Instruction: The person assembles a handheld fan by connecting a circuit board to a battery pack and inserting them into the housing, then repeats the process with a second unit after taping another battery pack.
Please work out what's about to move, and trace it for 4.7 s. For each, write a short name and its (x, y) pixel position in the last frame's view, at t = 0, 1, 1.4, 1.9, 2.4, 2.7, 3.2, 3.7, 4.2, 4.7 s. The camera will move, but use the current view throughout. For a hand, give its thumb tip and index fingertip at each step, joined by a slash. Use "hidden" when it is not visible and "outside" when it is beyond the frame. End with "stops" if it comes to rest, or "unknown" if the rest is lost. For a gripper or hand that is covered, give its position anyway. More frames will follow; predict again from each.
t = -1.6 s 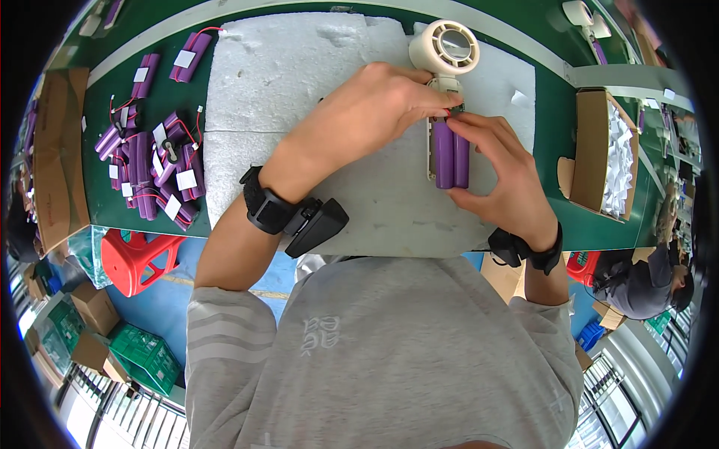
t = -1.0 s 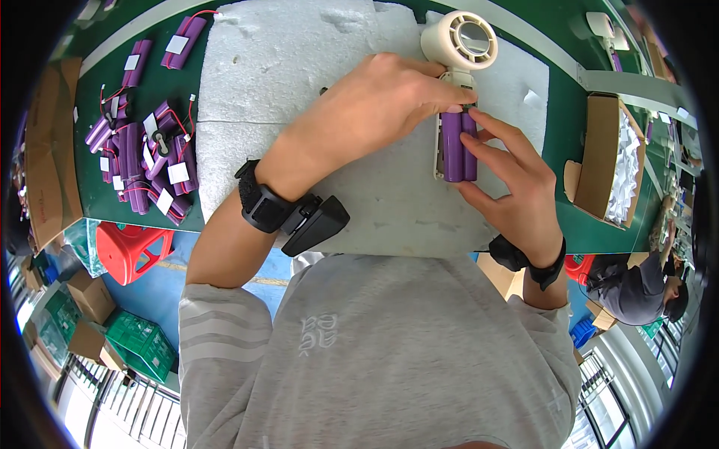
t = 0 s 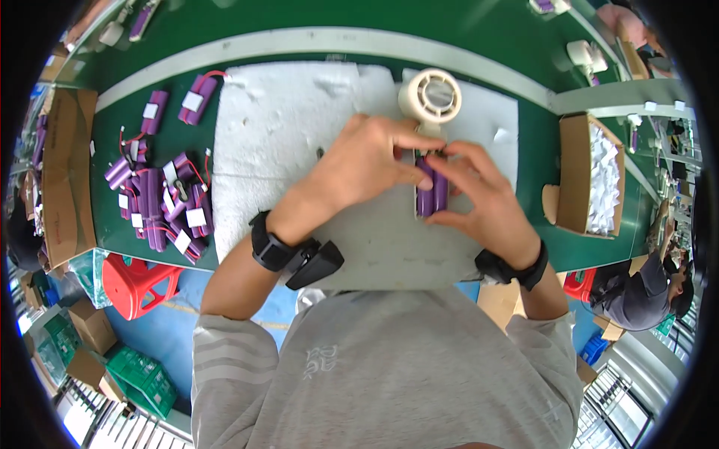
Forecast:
cream handheld fan housing: (430, 132) (539, 14) stops
purple battery pack: (431, 186) (534, 23) stops
purple battery pack: (198, 99) (195, 92) (482, 132) (457, 119) (473, 124) (475, 133) (481, 125) (491, 134) (423, 80) (485, 149)
white tape backing paper: (192, 101) (383, 109) (472, 132) (451, 130) hidden hidden hidden hidden hidden (552, 149)
left hand: (424, 182)/(439, 147) (201, 104)/(190, 77) (447, 143)/(469, 97) (452, 135)/(458, 96) (458, 136)/(469, 103) (462, 144)/(472, 109) (449, 132)/(461, 105) (453, 135)/(467, 107) (389, 75)/(393, 54) (435, 94)/(433, 52)
right hand: (438, 217)/(434, 162) (432, 142)/(427, 136) (471, 119)/(438, 122) (459, 128)/(445, 142) (454, 140)/(437, 152) (458, 144)/(437, 153) (451, 140)/(435, 154) (451, 145)/(439, 159) (556, 109)/(539, 101) (466, 128)/(453, 120)

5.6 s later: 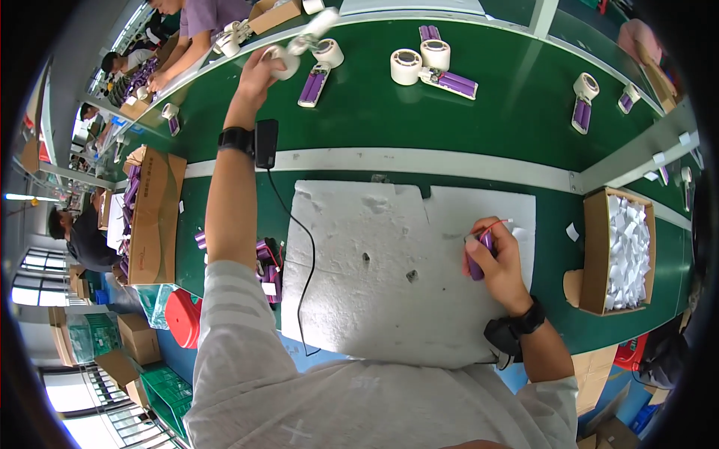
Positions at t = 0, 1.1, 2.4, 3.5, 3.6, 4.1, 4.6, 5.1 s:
purple battery pack: (480, 254) (481, 270) (475, 280) (495, 267) (493, 271) (493, 276) (490, 280) (490, 281)
cream handheld fan housing: (299, 46) (454, 251) stops
small green circuit board: hidden (452, 259) (436, 266) (430, 254) (431, 255) (435, 257) (444, 251) (446, 253)
left hand: (282, 67)/(277, 51) (438, 268)/(449, 254) (438, 280)/(447, 272) (445, 267)/(445, 260) (445, 267)/(445, 260) (440, 271)/(448, 256) (435, 272)/(449, 247) (439, 268)/(451, 251)
right hand: (466, 242)/(470, 233) (454, 264)/(461, 251) (455, 279)/(452, 263) (466, 265)/(467, 255) (467, 265)/(468, 255) (462, 269)/(460, 259) stops

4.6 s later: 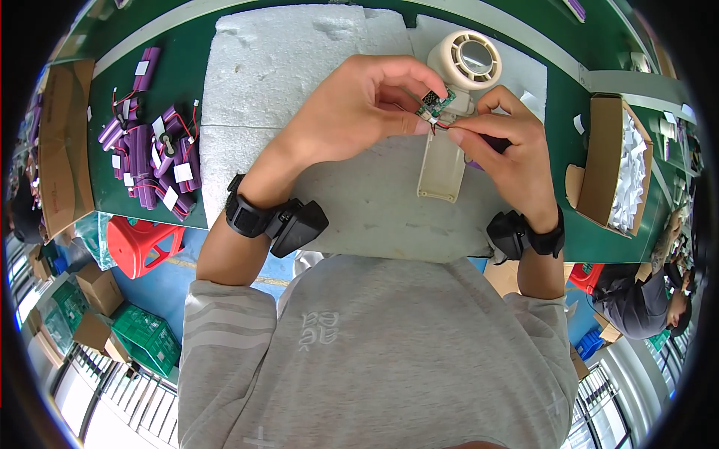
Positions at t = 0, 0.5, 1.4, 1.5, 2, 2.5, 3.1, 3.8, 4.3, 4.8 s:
purple battery pack: (485, 155) (486, 156) (482, 164) (482, 164) (482, 164) (482, 164) (482, 164) (482, 164) (490, 185) (476, 192)
small green circuit board: (436, 103) (442, 104) (464, 106) (465, 105) (460, 110) (459, 120) (454, 118) (462, 120) (454, 122) (456, 115)
left hand: (422, 131)/(443, 99) (430, 125)/(451, 102) (433, 123)/(445, 100) (432, 120)/(447, 100) (435, 127)/(457, 99) (440, 140)/(451, 109) (441, 134)/(440, 109) (435, 127)/(465, 114) (439, 135)/(460, 118) (439, 131)/(461, 109)
right hand: (455, 139)/(454, 126) (456, 131)/(456, 125) (457, 122)/(466, 87) (459, 121)/(465, 85) (463, 120)/(466, 96) (468, 129)/(467, 109) (463, 123)/(465, 105) (475, 146)/(484, 131) (489, 205)/(478, 148) (487, 243)/(471, 148)

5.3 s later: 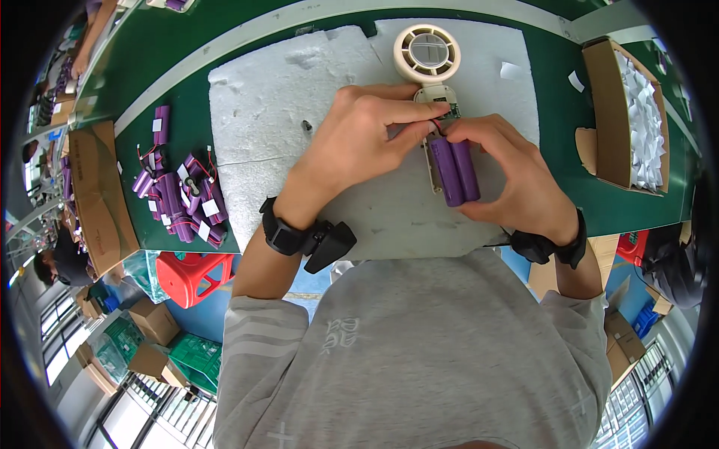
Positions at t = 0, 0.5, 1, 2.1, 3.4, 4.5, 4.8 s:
purple battery pack: (455, 171) (449, 161) (450, 158) (438, 152) (429, 158) outside outside
cream handheld fan housing: (436, 99) (435, 96) (434, 97) (432, 98) (435, 100) outside outside
purple battery pack: (161, 125) (161, 125) (161, 125) (161, 125) (161, 125) (183, 110) (397, 84)
white tape backing paper: (157, 125) (157, 125) (157, 125) (157, 125) (157, 125) (195, 98) (411, 76)
left hand: (425, 124)/(442, 105) (421, 123)/(443, 107) (419, 123)/(443, 105) (428, 143)/(442, 105) (431, 143)/(451, 102) (165, 126)/(163, 126) (384, 44)/(379, 42)
right hand: (468, 205)/(448, 138) (460, 197)/(450, 152) (463, 195)/(454, 154) (451, 189)/(452, 133) (461, 176)/(446, 136) (449, 75)/(443, 61) (427, 102)/(428, 38)

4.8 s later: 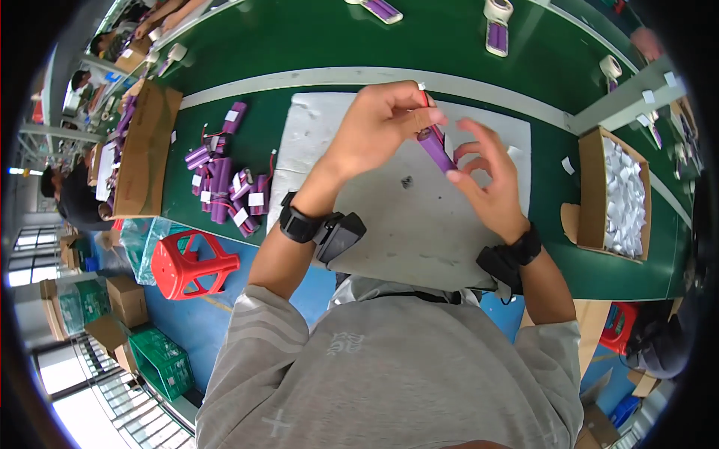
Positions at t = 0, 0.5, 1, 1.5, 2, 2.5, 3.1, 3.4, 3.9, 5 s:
purple battery pack: (436, 149) (455, 154) (461, 151) (464, 157) (460, 155) (461, 156) (415, 127) (433, 132) (436, 126) (430, 135)
white tape backing paper: (447, 146) hidden hidden hidden (455, 176) (532, 159) (609, 146) hidden hidden hidden
left hand: (436, 119)/(433, 117) (466, 145)/(469, 140) (467, 157)/(466, 143) (473, 163)/(477, 153) (462, 152)/(468, 149) (467, 156)/(474, 143) (419, 96)/(440, 103) (443, 110)/(458, 117) (455, 121)/(455, 116) (427, 104)/(451, 120)
right hand: (453, 166)/(464, 121) (457, 172)/(457, 158) (462, 173)/(456, 179) (466, 179)/(457, 192) (458, 177)/(455, 194) (460, 178)/(457, 193) (630, 144)/(620, 129) (578, 158)/(584, 144) (635, 178)/(639, 173) (625, 179)/(633, 147)

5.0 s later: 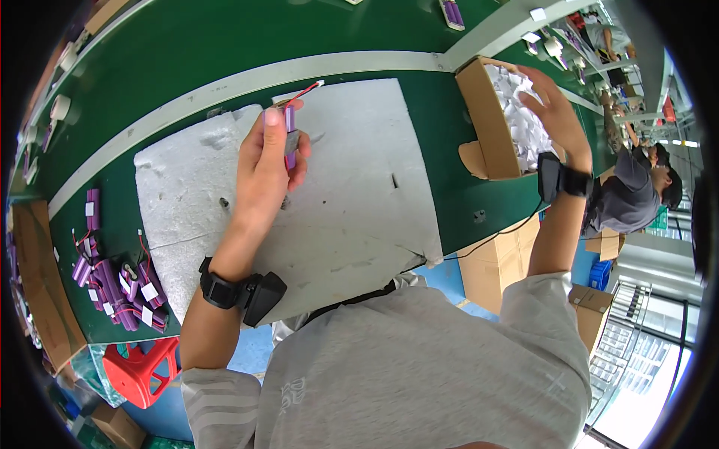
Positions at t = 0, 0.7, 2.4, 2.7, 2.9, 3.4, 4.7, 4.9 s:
purple battery pack: (285, 136) (286, 137) (290, 138) (289, 139) (288, 139) (287, 145) (263, 127) (251, 117)
right hand: (520, 97)/(522, 64) (520, 128)/(518, 108) (513, 142)/(523, 105) (534, 141)/(543, 101) (541, 151)/(549, 109) (548, 160)/(547, 115) (286, 162)/(289, 120) (246, 147)/(260, 113)

